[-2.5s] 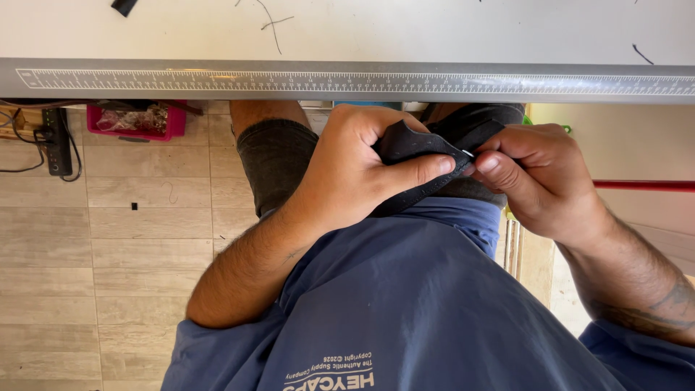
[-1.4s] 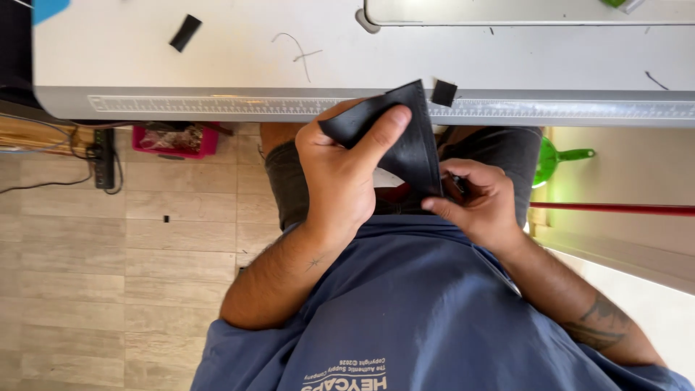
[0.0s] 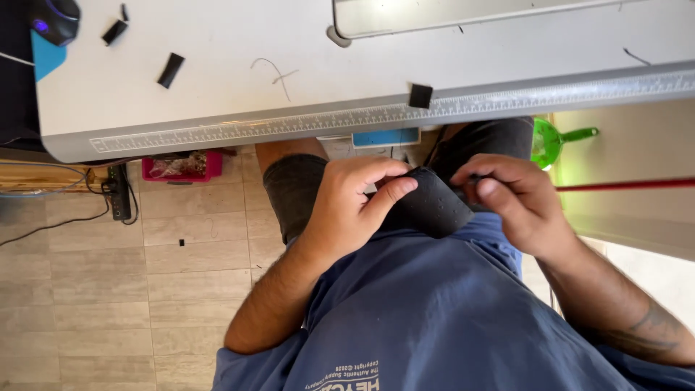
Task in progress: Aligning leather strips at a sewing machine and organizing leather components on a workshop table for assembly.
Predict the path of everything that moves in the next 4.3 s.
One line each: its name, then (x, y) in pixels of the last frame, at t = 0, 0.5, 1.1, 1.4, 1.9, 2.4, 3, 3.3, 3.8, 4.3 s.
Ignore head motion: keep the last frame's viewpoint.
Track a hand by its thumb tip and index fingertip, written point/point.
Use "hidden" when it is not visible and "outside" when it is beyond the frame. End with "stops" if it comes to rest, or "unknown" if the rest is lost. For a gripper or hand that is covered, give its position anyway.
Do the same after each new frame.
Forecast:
long black leather panel: (431, 203) (438, 215) (442, 221) (431, 221) (402, 236) (402, 231) (405, 230) (398, 224) (422, 220) (424, 222)
black thread snips: (475, 182) (444, 185) (442, 186) (478, 159) (498, 163) (438, 189) (484, 176) (445, 224) (457, 221) (458, 225)
left hand: (417, 180)/(411, 171) (425, 183)/(424, 183) (424, 188)/(425, 187) (418, 186)/(420, 187) (417, 201)/(419, 200) (406, 184)/(413, 192) (406, 193)/(413, 190) (405, 205)/(411, 207) (417, 213)/(418, 220) (415, 215)/(420, 222)
right hand: (479, 181)/(458, 184) (452, 185)/(437, 192) (450, 183)/(443, 199) (485, 164)/(458, 160) (455, 166)/(461, 164) (436, 199)/(444, 169) (473, 175)/(467, 169) (450, 216)/(441, 234) (446, 219)/(439, 229) (444, 228)/(433, 231)

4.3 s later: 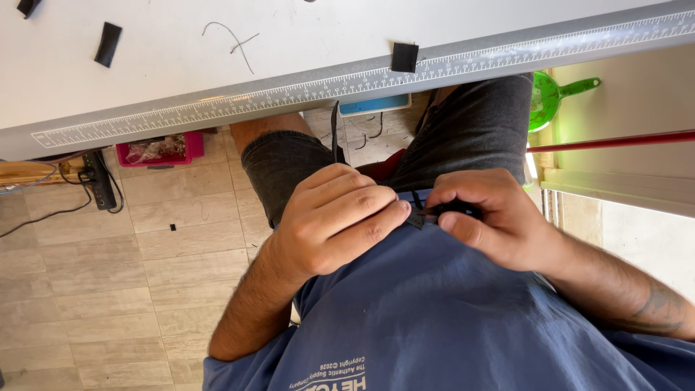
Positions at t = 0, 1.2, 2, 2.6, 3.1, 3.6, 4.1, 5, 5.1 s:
long black leather panel: (414, 217) (412, 210) (410, 218) (413, 224) (381, 159) (308, 70) (324, 93) (332, 104) (332, 105)
black thread snips: (454, 210) (456, 208) (454, 211) (461, 179) (520, 100) (416, 103) (434, 151) (431, 170) (432, 171)
left hand: (401, 213)/(409, 215) (401, 201)/(407, 206) (406, 208)/(410, 210) (407, 191)/(410, 176) (287, 174)/(289, 148) (309, 150)/(303, 152) (391, 154)/(373, 135) (405, 155)/(386, 140) (405, 155)/(387, 141)
right hand: (439, 215)/(426, 216) (441, 212)/(436, 210) (441, 219)/(434, 212) (426, 186)/(435, 173) (491, 108)/(490, 108) (390, 119)/(395, 116) (433, 155)/(417, 159) (433, 157)/(417, 171) (434, 157)/(418, 173)

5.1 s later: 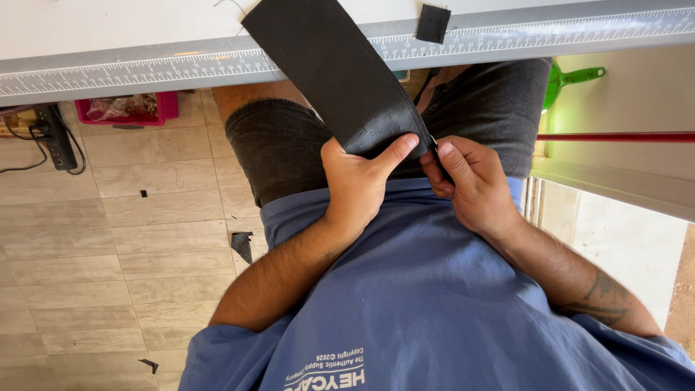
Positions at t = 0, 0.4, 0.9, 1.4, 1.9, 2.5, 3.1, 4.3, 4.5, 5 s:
long black leather panel: (336, 74) (337, 75) (335, 77) (334, 78) (338, 79) (344, 85) (350, 83) (482, 217) (450, 228) (380, 201)
black thread snips: (440, 159) (441, 156) (438, 159) (432, 147) (432, 145) (432, 144) (449, 138) (508, 173) (470, 183) (447, 227)
left hand: (414, 140)/(395, 122) (415, 141)/(395, 123) (413, 139)/(394, 121) (415, 141)/(395, 122) (417, 145)/(397, 127) (420, 150)/(402, 132) (417, 149)/(398, 137) (241, 127)/(250, 130) outside (383, 130)/(385, 122)
right hand: (444, 144)/(424, 160) (446, 144)/(425, 158) (441, 150)/(421, 162) (440, 149)/(423, 165) (438, 148)/(422, 165) (441, 145)/(428, 167) (424, 149)/(432, 136) (476, 182)/(478, 186) (440, 196)/(444, 198) (420, 235)/(425, 240)

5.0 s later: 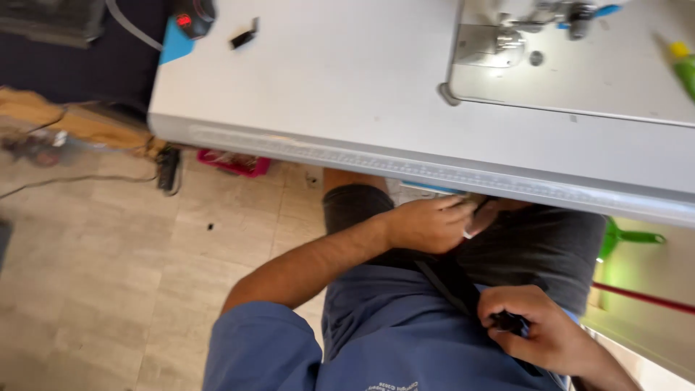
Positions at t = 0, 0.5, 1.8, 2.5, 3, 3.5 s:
long black leather panel: (454, 285) (448, 287) (466, 266) (485, 285) (474, 258) (352, 314)
black thread snips: (510, 323) (504, 319) (509, 277) (531, 301) (510, 263) (350, 259)
left hand: (462, 230)/(463, 225) (308, 33)/(286, 6) (263, 161)/(262, 174) outside (282, 228)/(275, 214) (358, 323)/(311, 262)
right hand: (484, 323)/(489, 329) (480, 318)/(486, 326) (488, 280)/(489, 282) (507, 298)/(510, 300) (489, 269)/(489, 267) (340, 280)/(338, 270)

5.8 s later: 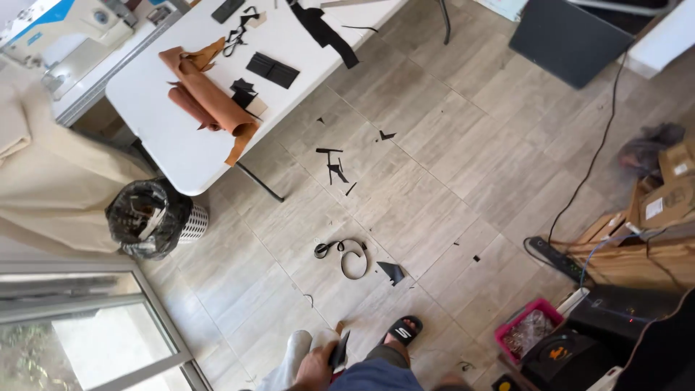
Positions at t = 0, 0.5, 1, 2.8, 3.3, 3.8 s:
long black leather panel: (339, 351) (359, 280) (345, 268) hidden (226, 52) (224, 26)
black thread snips: hidden hidden (565, 215) (281, 28) stops
black leather card-slot wallet panel: (273, 71) (273, 71) (273, 71) (271, 75) (251, 32) (233, 19)
left hand: (333, 364)/(340, 343) (354, 284)/(356, 279) (342, 274)/(344, 270) unknown

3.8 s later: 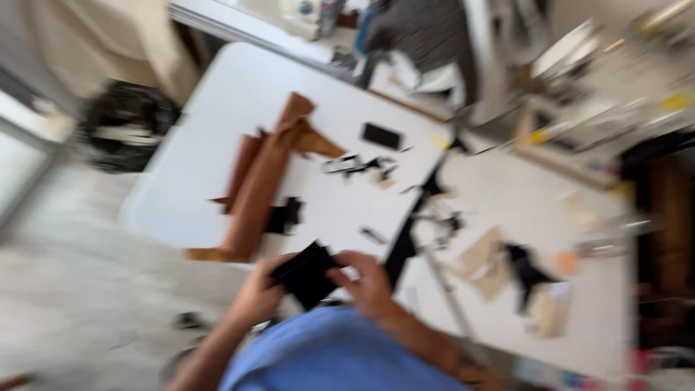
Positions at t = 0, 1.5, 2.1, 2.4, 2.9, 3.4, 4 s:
long black leather panel: (295, 274) (315, 228) (303, 227) (300, 237) (289, 244) (296, 231) (291, 235)
black leather card-slot wallet panel: (312, 275) (319, 241) (297, 248) (294, 260) (283, 269) (296, 254) (294, 257)
left hand: (282, 291)/(307, 262) (324, 230)/(316, 213) (287, 230)/(270, 212) (286, 248)/(267, 227) (279, 253)/(257, 237) (252, 249)/(234, 245) (247, 260)/(226, 256)
right hand: (331, 272)/(334, 261) (328, 240)/(331, 231) (355, 244)/(343, 249) (349, 249)/(339, 249) (336, 243)/(325, 242) (347, 227)/(349, 223) (344, 230)/(351, 223)

